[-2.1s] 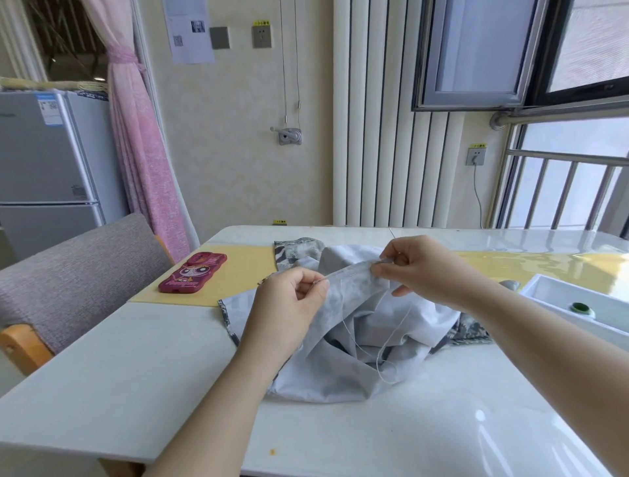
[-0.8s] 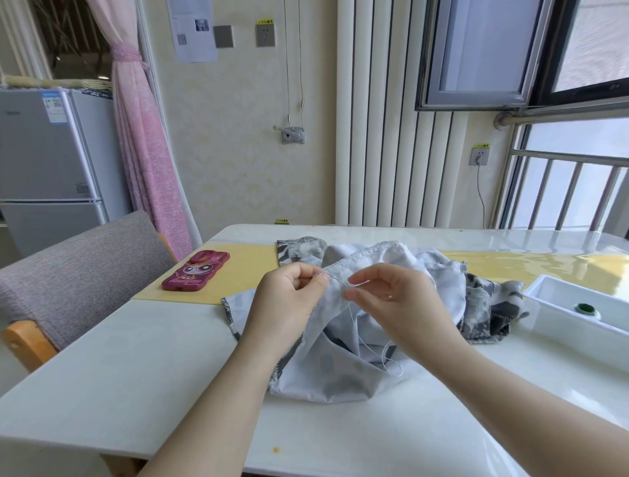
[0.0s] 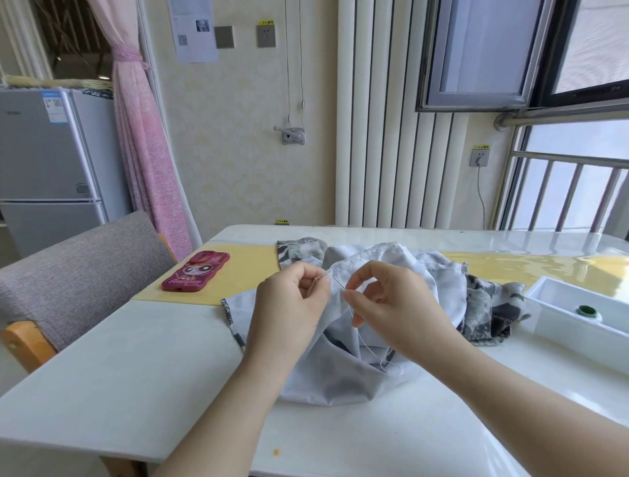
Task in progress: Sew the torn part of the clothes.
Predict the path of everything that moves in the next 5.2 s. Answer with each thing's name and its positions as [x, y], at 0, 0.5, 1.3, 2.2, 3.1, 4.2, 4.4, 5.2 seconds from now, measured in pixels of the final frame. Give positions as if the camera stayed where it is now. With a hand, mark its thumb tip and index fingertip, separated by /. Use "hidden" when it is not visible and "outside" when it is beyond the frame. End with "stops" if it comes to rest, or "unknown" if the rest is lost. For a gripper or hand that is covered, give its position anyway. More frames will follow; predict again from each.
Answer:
gray camouflage garment: [352, 330] [355, 328] [369, 327] stops
sewing needle with white thread: [338, 283] [331, 286] [392, 202] [402, 187] [356, 263] [350, 284] stops
left hand: [327, 273]/[332, 283] [320, 272]/[325, 278] [340, 290]/[341, 299] [334, 285]/[336, 294] [339, 290]/[345, 297] [339, 294]/[345, 298] stops
right hand: [346, 289]/[346, 292] [343, 281]/[339, 285] [376, 207]/[373, 213] [398, 186]/[390, 197] [361, 261]/[359, 270] [361, 273]/[347, 286] [364, 274]/[349, 287] [358, 273]/[347, 285]

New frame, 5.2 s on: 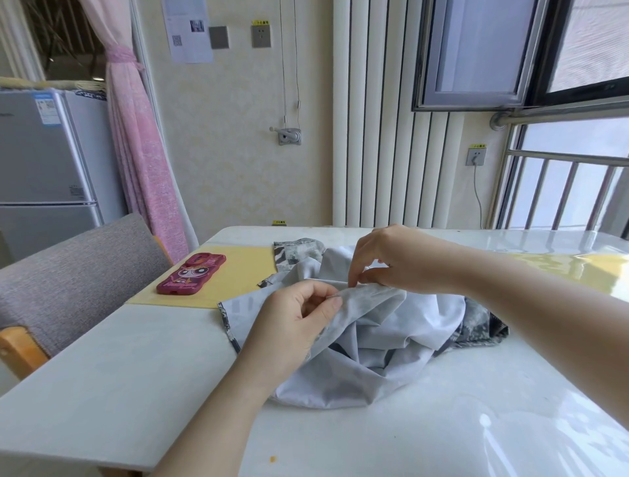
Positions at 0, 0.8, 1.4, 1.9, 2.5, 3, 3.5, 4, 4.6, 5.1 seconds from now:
sewing needle with white thread: [347, 288] [329, 274] [351, 240] [403, 307] [350, 250] [341, 239] [361, 246] [336, 242] [319, 229] [316, 236]
left hand: [339, 297]/[345, 302] [335, 278]/[345, 271] [307, 259]/[311, 265] [286, 256]/[289, 260] [297, 261]/[300, 265] [311, 279]/[314, 283] [316, 288]/[321, 289] [307, 294]/[308, 292] [320, 282]/[290, 303] [309, 275]/[300, 286]
right hand: [355, 275]/[344, 287] [332, 279]/[332, 281] [357, 251]/[361, 250] [397, 333]/[399, 349] [345, 247]/[353, 261] [332, 274]/[338, 272] [351, 263]/[350, 252] [319, 277]/[339, 277] [303, 258]/[325, 261] [304, 265]/[326, 269]

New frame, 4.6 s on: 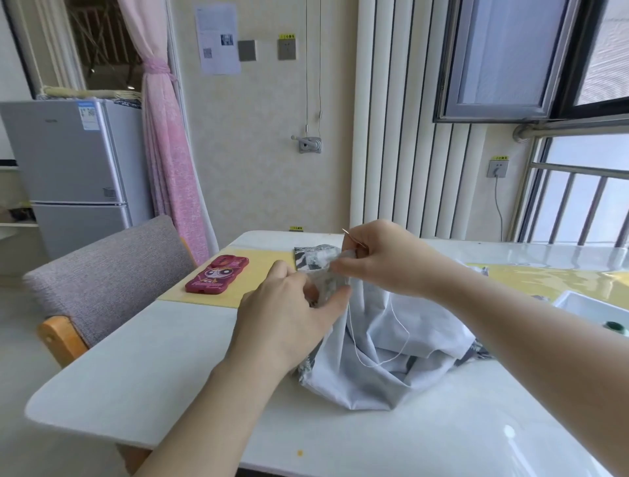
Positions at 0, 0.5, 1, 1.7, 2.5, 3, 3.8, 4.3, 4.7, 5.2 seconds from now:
gray camouflage garment: [385, 329] [386, 328] [392, 302] [369, 331] [389, 337] stops
sewing needle with white thread: [349, 235] [346, 242] [399, 206] hidden hidden hidden [391, 271] [396, 264] [400, 259] [405, 253]
left hand: [350, 285]/[319, 304] [336, 279]/[326, 290] [310, 244]/[310, 259] [317, 345]/[323, 354] [368, 312]/[352, 310] [357, 306]/[354, 316] [368, 283]/[369, 291] [375, 279]/[377, 278] [365, 278]/[375, 295] [355, 274]/[364, 291]
right hand: [333, 262]/[354, 266] [333, 269]/[355, 274] [386, 223]/[399, 234] [372, 303]/[404, 307] [361, 305]/[401, 300] [378, 301]/[409, 297] [379, 277]/[399, 287] [381, 277]/[404, 286] [376, 280]/[397, 291] [421, 251]/[393, 257]

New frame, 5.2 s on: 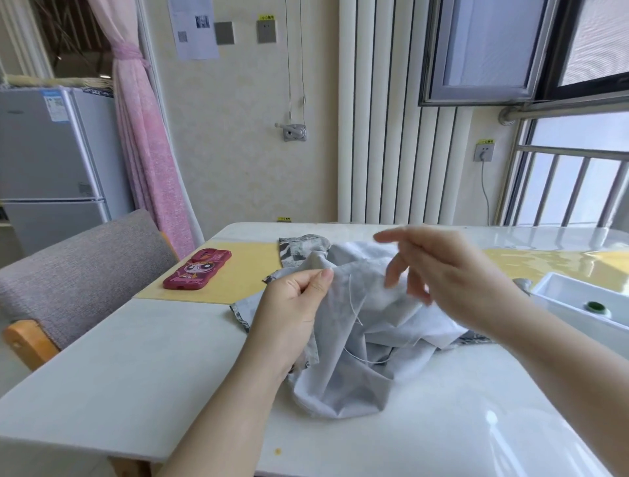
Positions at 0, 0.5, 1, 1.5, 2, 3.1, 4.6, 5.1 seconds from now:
gray camouflage garment: [369, 325] [356, 332] [355, 330] [352, 331] [357, 351] [364, 331] stops
sewing needle with white thread: [383, 241] [352, 287] [348, 284] [344, 287] [337, 282] [330, 272] [331, 239] [346, 285]
left hand: [333, 265]/[343, 283] [330, 271]/[328, 294] [326, 272]/[333, 293] [328, 267]/[336, 292] [328, 276]/[342, 279] [322, 272]/[337, 273] [336, 282]/[344, 283] [331, 304]/[336, 297]
right hand: [400, 239]/[371, 245] [362, 293]/[351, 320] [361, 293]/[346, 320] [357, 297]/[340, 321] [335, 286]/[333, 304] [332, 261]/[332, 277] [346, 245]/[347, 254] [360, 279]/[355, 288]

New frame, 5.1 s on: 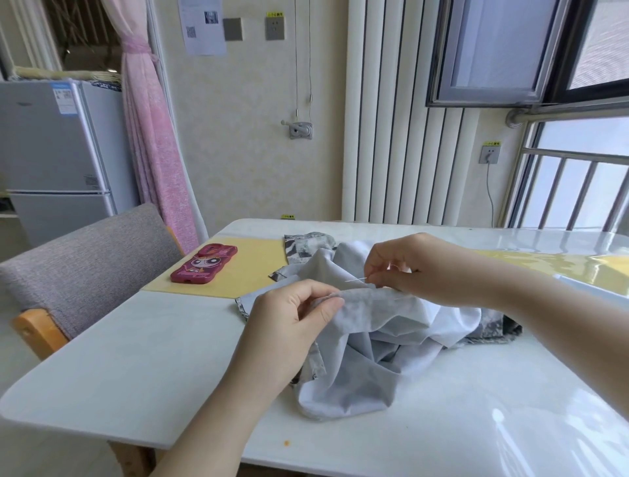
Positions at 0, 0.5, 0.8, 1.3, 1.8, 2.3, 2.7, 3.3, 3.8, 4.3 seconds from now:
sewing needle with white thread: [356, 280] [365, 287] [363, 288] [347, 289] [337, 289] [370, 270] [394, 260] [475, 155] [364, 235] [389, 238]
left hand: [341, 299]/[347, 291] [341, 294]/[347, 288] [342, 297]/[350, 292] [346, 301]/[357, 302] [351, 290]/[362, 294] [340, 274]/[346, 284] [324, 272]/[330, 276] [315, 266]/[322, 272] [330, 266]/[338, 269] [326, 284]/[331, 289]
right hand: [370, 274]/[365, 283] [374, 281]/[363, 292] [372, 281]/[361, 294] [357, 280]/[346, 286] [345, 288]/[344, 291] [370, 284]/[391, 297] [381, 283]/[388, 285] [408, 193]/[395, 208] [362, 260]/[344, 241] [375, 264]/[391, 262]

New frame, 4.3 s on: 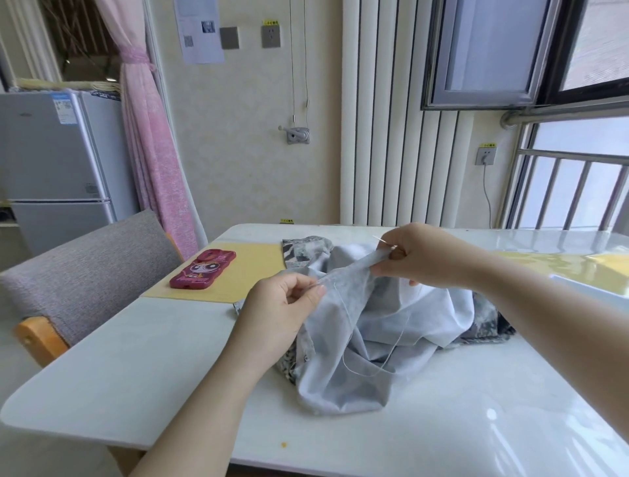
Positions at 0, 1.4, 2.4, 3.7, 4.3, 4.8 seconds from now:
gray camouflage garment: [374, 323] [354, 346] [370, 323] [377, 327] [374, 322] [369, 323]
sewing needle with white thread: [381, 241] [327, 287] [334, 263] [356, 255] [402, 203] [400, 207]
left hand: [321, 287]/[326, 292] [326, 286]/[327, 300] [329, 275]/[335, 275] [333, 278]/[336, 277] [321, 274]/[332, 275] [314, 275]/[324, 280]
right hand: [368, 267]/[384, 265] [328, 283]/[326, 281] [330, 245]/[354, 275] [350, 240]/[349, 268] [399, 211]/[400, 236] [403, 205]/[399, 221]

